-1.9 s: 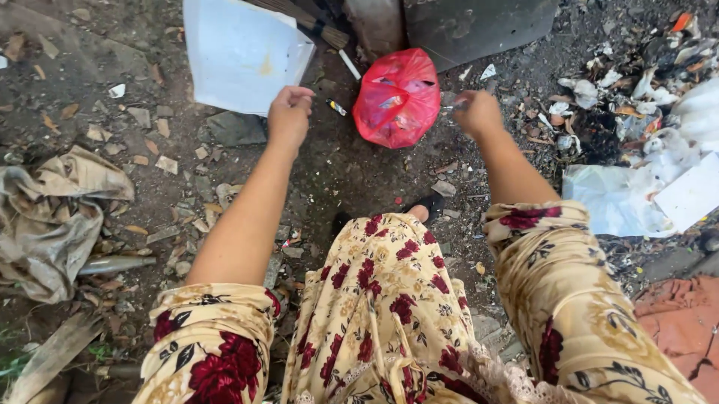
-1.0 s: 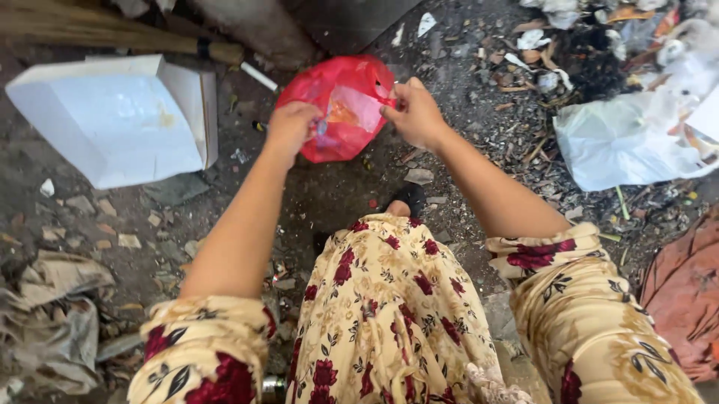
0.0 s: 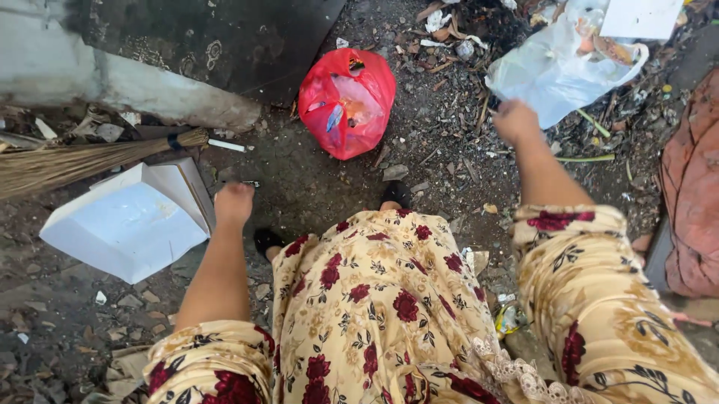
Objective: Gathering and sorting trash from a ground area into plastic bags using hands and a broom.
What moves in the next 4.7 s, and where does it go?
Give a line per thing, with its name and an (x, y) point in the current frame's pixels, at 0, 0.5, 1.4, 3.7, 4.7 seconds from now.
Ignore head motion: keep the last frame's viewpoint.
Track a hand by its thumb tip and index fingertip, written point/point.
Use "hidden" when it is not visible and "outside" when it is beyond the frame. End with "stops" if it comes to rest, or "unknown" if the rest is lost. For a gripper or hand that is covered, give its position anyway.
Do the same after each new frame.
red plastic bag: (346, 102) (346, 102) (347, 129) (355, 51) (355, 59)
left hand: (252, 188)/(245, 190) (249, 179)/(239, 181) (287, 128)/(281, 118) (315, 13)/(315, 8) (306, 13)/(298, 8)
right hand: (495, 117)/(499, 113) (447, 143)/(469, 127) (365, 112)/(350, 104) unknown

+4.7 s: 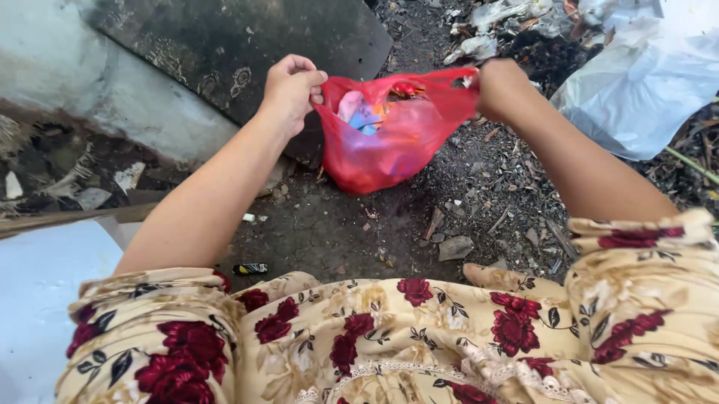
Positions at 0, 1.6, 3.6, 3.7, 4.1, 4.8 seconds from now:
red plastic bag: (384, 132) (389, 90) (382, 91) (382, 92) (370, 105) (373, 125)
left hand: (325, 79)/(315, 72) (311, 115)/(317, 107) (297, 98)/(304, 71) (294, 101)/(300, 75) (312, 147)/(327, 124) (318, 153)/(328, 127)
right hand: (476, 94)/(470, 90) outside unknown

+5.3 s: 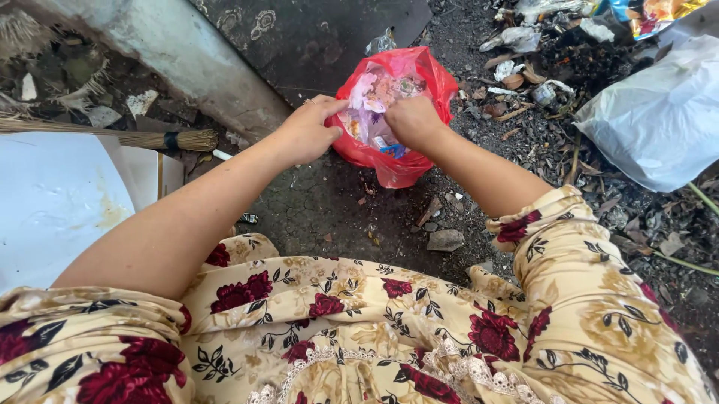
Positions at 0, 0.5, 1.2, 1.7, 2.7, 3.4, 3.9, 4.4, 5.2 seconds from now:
red plastic bag: (391, 116) (398, 120) (406, 133) stops
clear plastic cup: (376, 121) (436, 56) (384, 104) (366, 92) (405, 87) (418, 93) (452, 107) (452, 123) (459, 129)
clear drinking straw: hidden (443, 109) (400, 113) (426, 174) (563, 57) (563, 57) hidden hidden hidden
left hand: (336, 131)/(345, 102) (339, 122)/(344, 90) (380, 142)/(374, 65) (367, 75)/(355, 68) (395, 123)/(396, 50) (411, 129)/(417, 63) (439, 142)/(458, 81) (465, 138)/(450, 94) (489, 114)/(456, 100)
right hand: (398, 120)/(402, 123) (466, 61)/(469, 60) (407, 103)/(413, 102) (436, 155)/(407, 153) (449, 88)/(449, 78) (430, 125)/(426, 124) (458, 124)/(467, 120) (474, 110)/(475, 104) (476, 115)/(476, 112)

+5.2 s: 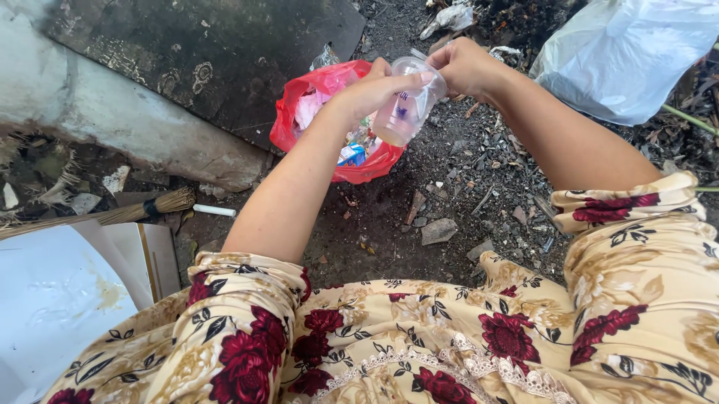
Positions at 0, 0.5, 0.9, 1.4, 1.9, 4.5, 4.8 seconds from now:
red plastic bag: (337, 123) (337, 123) (337, 123) (337, 123) (337, 123) (336, 104) (348, 102)
clear plastic cup: (407, 103) (410, 112) (415, 116) (437, 113) (432, 102) hidden outside
left hand: (424, 79)/(397, 77) (435, 74)/(432, 95) (444, 85)/(418, 90) (448, 149)/(438, 96) (455, 130)/(478, 102) (270, 86)/(277, 85) (308, 89)/(297, 51)
right hand: (419, 85)/(419, 82) (423, 76)/(422, 75) (427, 80)/(425, 79) (447, 103)/(445, 102) (471, 113)/(473, 119) outside (388, 67)/(410, 33)

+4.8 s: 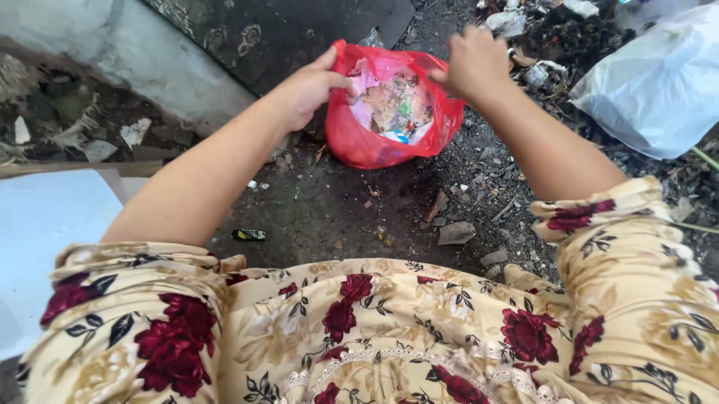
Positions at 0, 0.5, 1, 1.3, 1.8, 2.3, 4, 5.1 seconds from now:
red plastic bag: (391, 107) (389, 114) (381, 110) (380, 113) (377, 113) (373, 112) (378, 108) (381, 110)
left hand: (350, 85)/(345, 45) (354, 89)/(364, 50) (347, 96)/(336, 37) (350, 113)/(337, 49) (349, 111)/(339, 49) (346, 111)/(339, 51) (337, 76)/(336, 47) (328, 65)/(326, 38)
right hand: (430, 78)/(459, 48) (467, 68)/(458, 65) (402, 86)/(402, 63) (422, 98)/(424, 93) (405, 106)/(390, 107) (397, 95)/(403, 89) (399, 90)/(388, 53) unknown

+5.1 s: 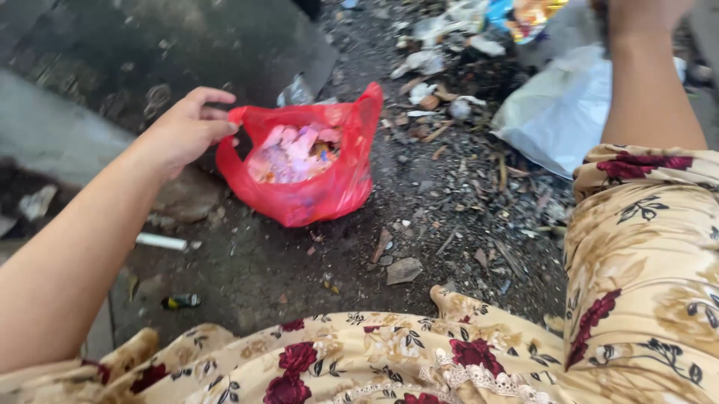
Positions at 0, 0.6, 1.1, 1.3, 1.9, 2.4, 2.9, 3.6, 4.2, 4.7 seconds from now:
red plastic bag: (301, 159) (313, 161) (347, 155) (347, 173) (351, 167) (356, 130) (414, 131) (395, 124) (407, 84) (464, 43)
left hand: (234, 127)/(231, 100) (266, 128)/(276, 123) (288, 114)/(294, 113) (296, 158)/(300, 154) (295, 210)/(294, 186) (309, 189)/(298, 158) (364, 205)/(360, 159) (359, 161)/(334, 134) (377, 137)/(341, 113) (413, 66)/(399, 30)

